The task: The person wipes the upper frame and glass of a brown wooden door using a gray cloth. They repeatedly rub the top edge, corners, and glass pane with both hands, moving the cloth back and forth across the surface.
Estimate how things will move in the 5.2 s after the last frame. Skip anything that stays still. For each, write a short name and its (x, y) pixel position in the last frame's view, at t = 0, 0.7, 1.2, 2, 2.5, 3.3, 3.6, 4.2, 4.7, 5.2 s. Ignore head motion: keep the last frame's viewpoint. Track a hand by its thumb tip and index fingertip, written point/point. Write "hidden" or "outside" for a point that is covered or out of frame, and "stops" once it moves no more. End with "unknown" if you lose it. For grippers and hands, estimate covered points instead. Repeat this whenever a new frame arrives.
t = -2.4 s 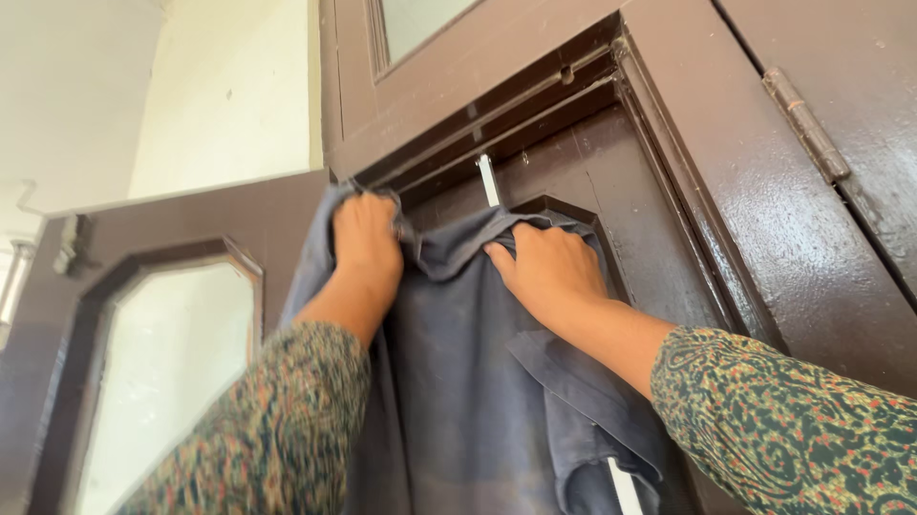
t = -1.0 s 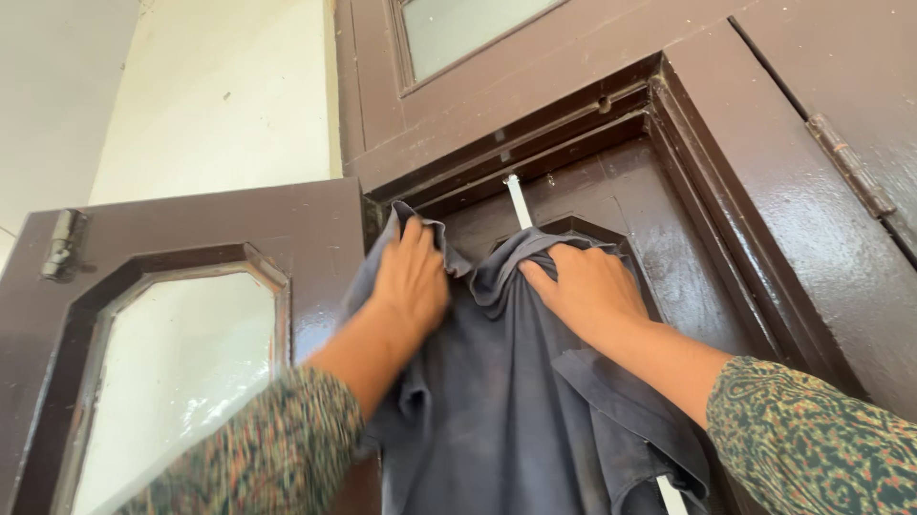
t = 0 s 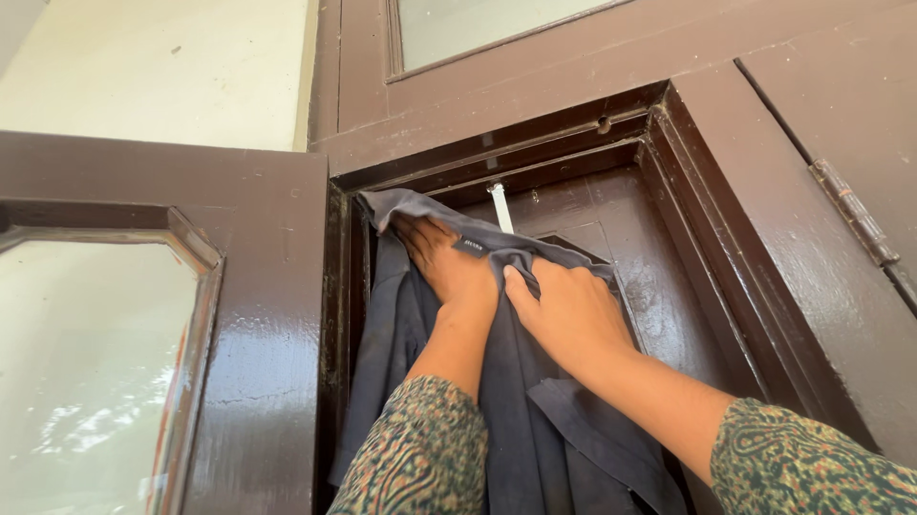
gray cloth: (509, 372) (500, 396) (483, 375) (474, 372) (475, 393) (447, 400) (414, 384) (443, 394) (428, 402) (446, 393)
left hand: (477, 233)/(423, 211) (473, 283)/(416, 240) (403, 265)/(379, 204) (400, 269)/(371, 210) (400, 243)/(405, 244) (337, 168)/(322, 165) (346, 162)/(313, 166) (338, 163)/(309, 170) (341, 159)/(310, 164) (343, 157)/(313, 165)
right hand: (510, 276)/(530, 288) (511, 263)/(541, 287) (512, 275)/(540, 293) (515, 283)/(541, 292) (520, 280)/(546, 295) (411, 240)/(417, 223) (387, 245)/(397, 216) (410, 258)/(374, 195) (399, 250)/(390, 240) (401, 219)/(398, 227)

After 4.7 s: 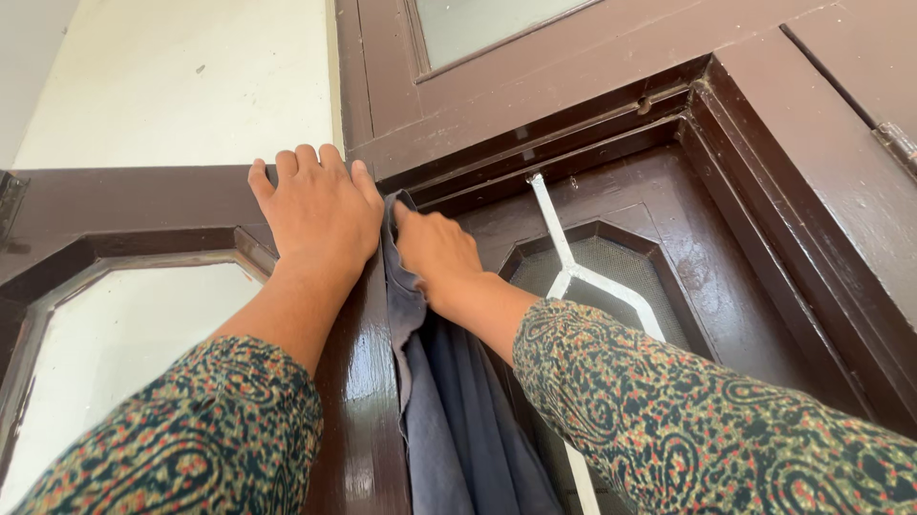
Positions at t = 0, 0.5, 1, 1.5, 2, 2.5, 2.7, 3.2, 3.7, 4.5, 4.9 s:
gray cloth: (447, 386) (464, 378) (461, 399) (464, 388) (460, 384) (466, 390) (473, 400) (470, 404) (465, 410) (426, 359) (450, 348)
right hand: (414, 246)/(406, 238) (415, 218)/(413, 226) (430, 264)/(407, 244) (427, 248)/(418, 219) (401, 238)/(393, 192) (403, 268)/(399, 200) (413, 253)/(398, 206) (433, 285)/(402, 213) (426, 289)/(421, 278) (376, 211)/(367, 165) (401, 224)/(407, 227)

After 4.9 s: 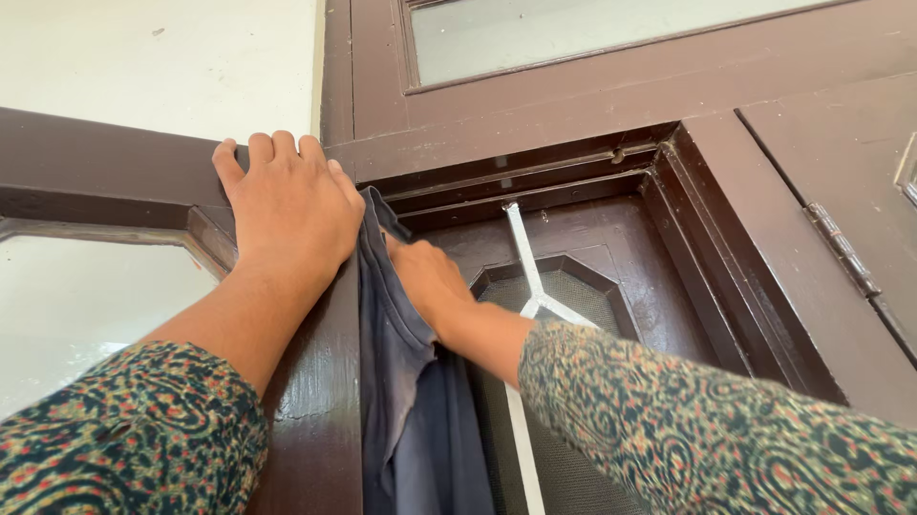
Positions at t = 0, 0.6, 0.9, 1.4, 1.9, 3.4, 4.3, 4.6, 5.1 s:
gray cloth: (413, 375) (430, 392) (441, 376) (496, 376) (566, 383) (442, 413) (477, 459) (557, 490) (487, 471)
left hand: (332, 168)/(306, 169) (338, 166)/(313, 164) (336, 170)/(311, 166) (328, 178)/(303, 178) (327, 179)/(302, 176) (323, 175)/(302, 173) (404, 354)/(395, 297) outside (406, 380)/(364, 286)
right hand: (381, 241)/(384, 246) (400, 260)/(376, 226) (433, 255)/(387, 208) (469, 253)/(449, 199) (531, 239)/(525, 206) (406, 279)/(378, 220) (436, 273)/(412, 239) (503, 220)/(527, 170) (479, 307)/(485, 249)

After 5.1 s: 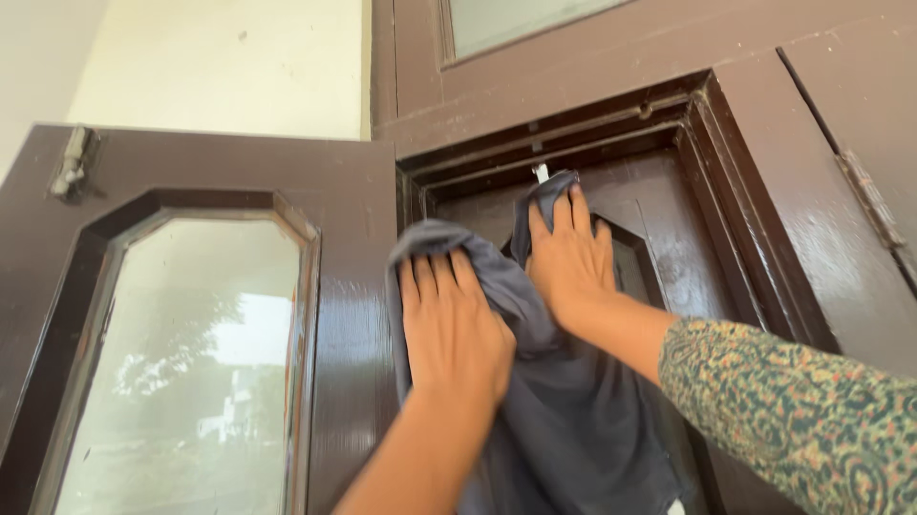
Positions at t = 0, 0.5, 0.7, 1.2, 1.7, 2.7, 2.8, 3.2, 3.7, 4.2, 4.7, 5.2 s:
gray cloth: (552, 375) (525, 357) (514, 357) (529, 364) (539, 387) (517, 351) (514, 346) (507, 348) (527, 367) (488, 341) (478, 329) (481, 327)
left hand: (486, 308)/(448, 238) (454, 238)/(440, 191) (449, 242)/(439, 196) (454, 240)/(440, 225) (456, 295)/(440, 255) (444, 222)/(427, 175) (447, 205)/(429, 156) (437, 234)/(425, 205) (440, 311)/(431, 276) (451, 260)/(431, 207) (439, 207)/(421, 177) (422, 193)/(416, 189)
right hand: (539, 250)/(542, 200) (538, 260)/(546, 233) (540, 254)/(546, 235) (547, 250)/(549, 232) (532, 251)/(549, 228) (536, 251)/(552, 242) (538, 252)/(554, 244) (542, 253)/(558, 245) stops

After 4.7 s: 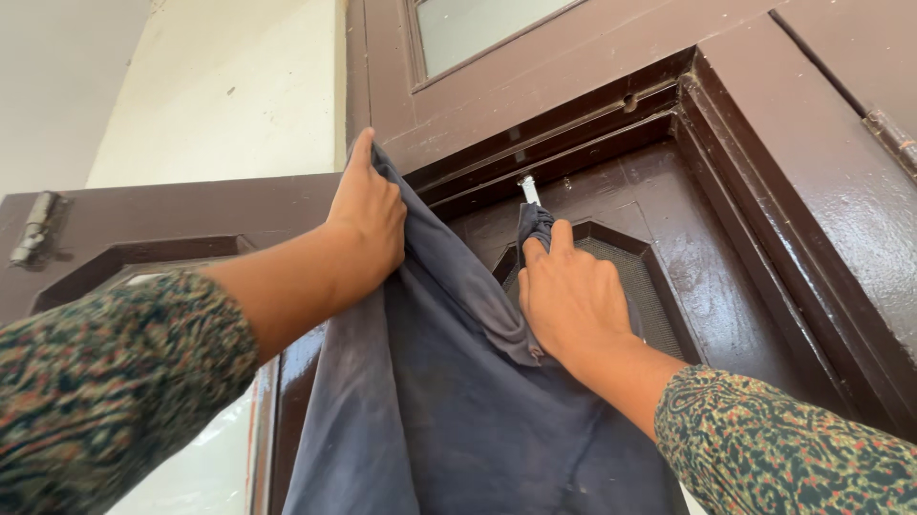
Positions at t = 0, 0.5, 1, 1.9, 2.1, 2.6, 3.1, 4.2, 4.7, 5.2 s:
gray cloth: (451, 372) (456, 368) (460, 348) (495, 355) (490, 356) (506, 355) (525, 320) (498, 380) (480, 377) (495, 397)
left hand: (396, 235)/(374, 204) (379, 221)/(372, 217) (418, 210)/(418, 205) (415, 248)/(408, 234) (414, 251)/(413, 238) (450, 230)/(453, 220) (528, 197)/(538, 154) (440, 278)/(412, 217) (390, 231)/(374, 208) (403, 293)/(388, 269)
right hand: (522, 273)/(543, 263) (521, 277)/(539, 266) (523, 279)/(542, 268) (524, 281)/(544, 272) (523, 280)/(543, 274) (526, 279)/(542, 275) (538, 288)/(539, 281) (525, 281)/(543, 277) (523, 288)/(543, 284) (513, 285)/(529, 281)

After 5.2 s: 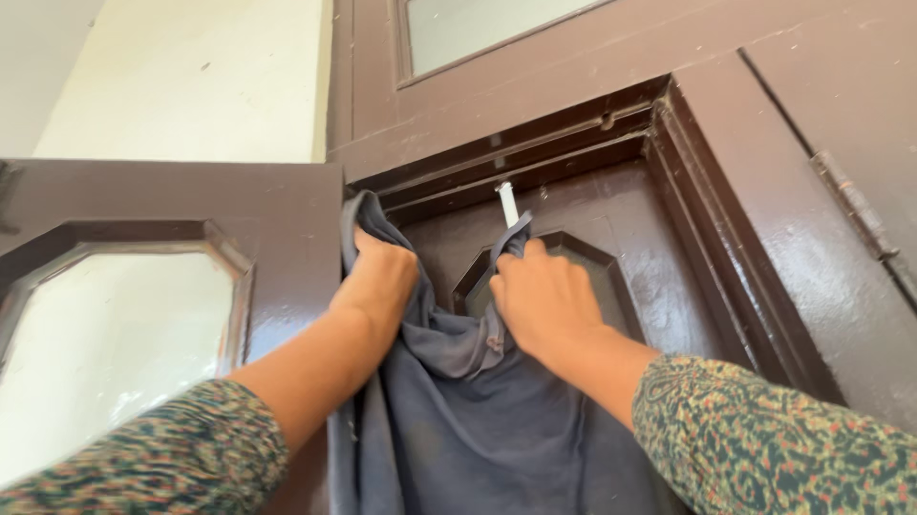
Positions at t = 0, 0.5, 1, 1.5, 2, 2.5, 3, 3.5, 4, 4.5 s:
gray cloth: (473, 386) (486, 420) (474, 390) (485, 398) (494, 396) (503, 431) (482, 402) (469, 388) (471, 386) (446, 326)
left hand: (387, 283)/(373, 259) (393, 324)/(381, 282) (391, 243)/(377, 207) (412, 289)/(400, 224) (401, 268)/(379, 257) (404, 302)/(400, 302) (420, 261)/(406, 205) (390, 269)/(383, 220) (406, 277)/(396, 266) (396, 177)/(376, 173)
right hand: (494, 278)/(511, 275) (495, 280)/(513, 280) (496, 283)/(516, 286) (494, 286)/(514, 288) (493, 290)/(513, 292) (503, 286)/(519, 288) (506, 297)/(526, 295) (512, 293)/(531, 294) (511, 289)/(531, 290) (518, 288)/(527, 286)

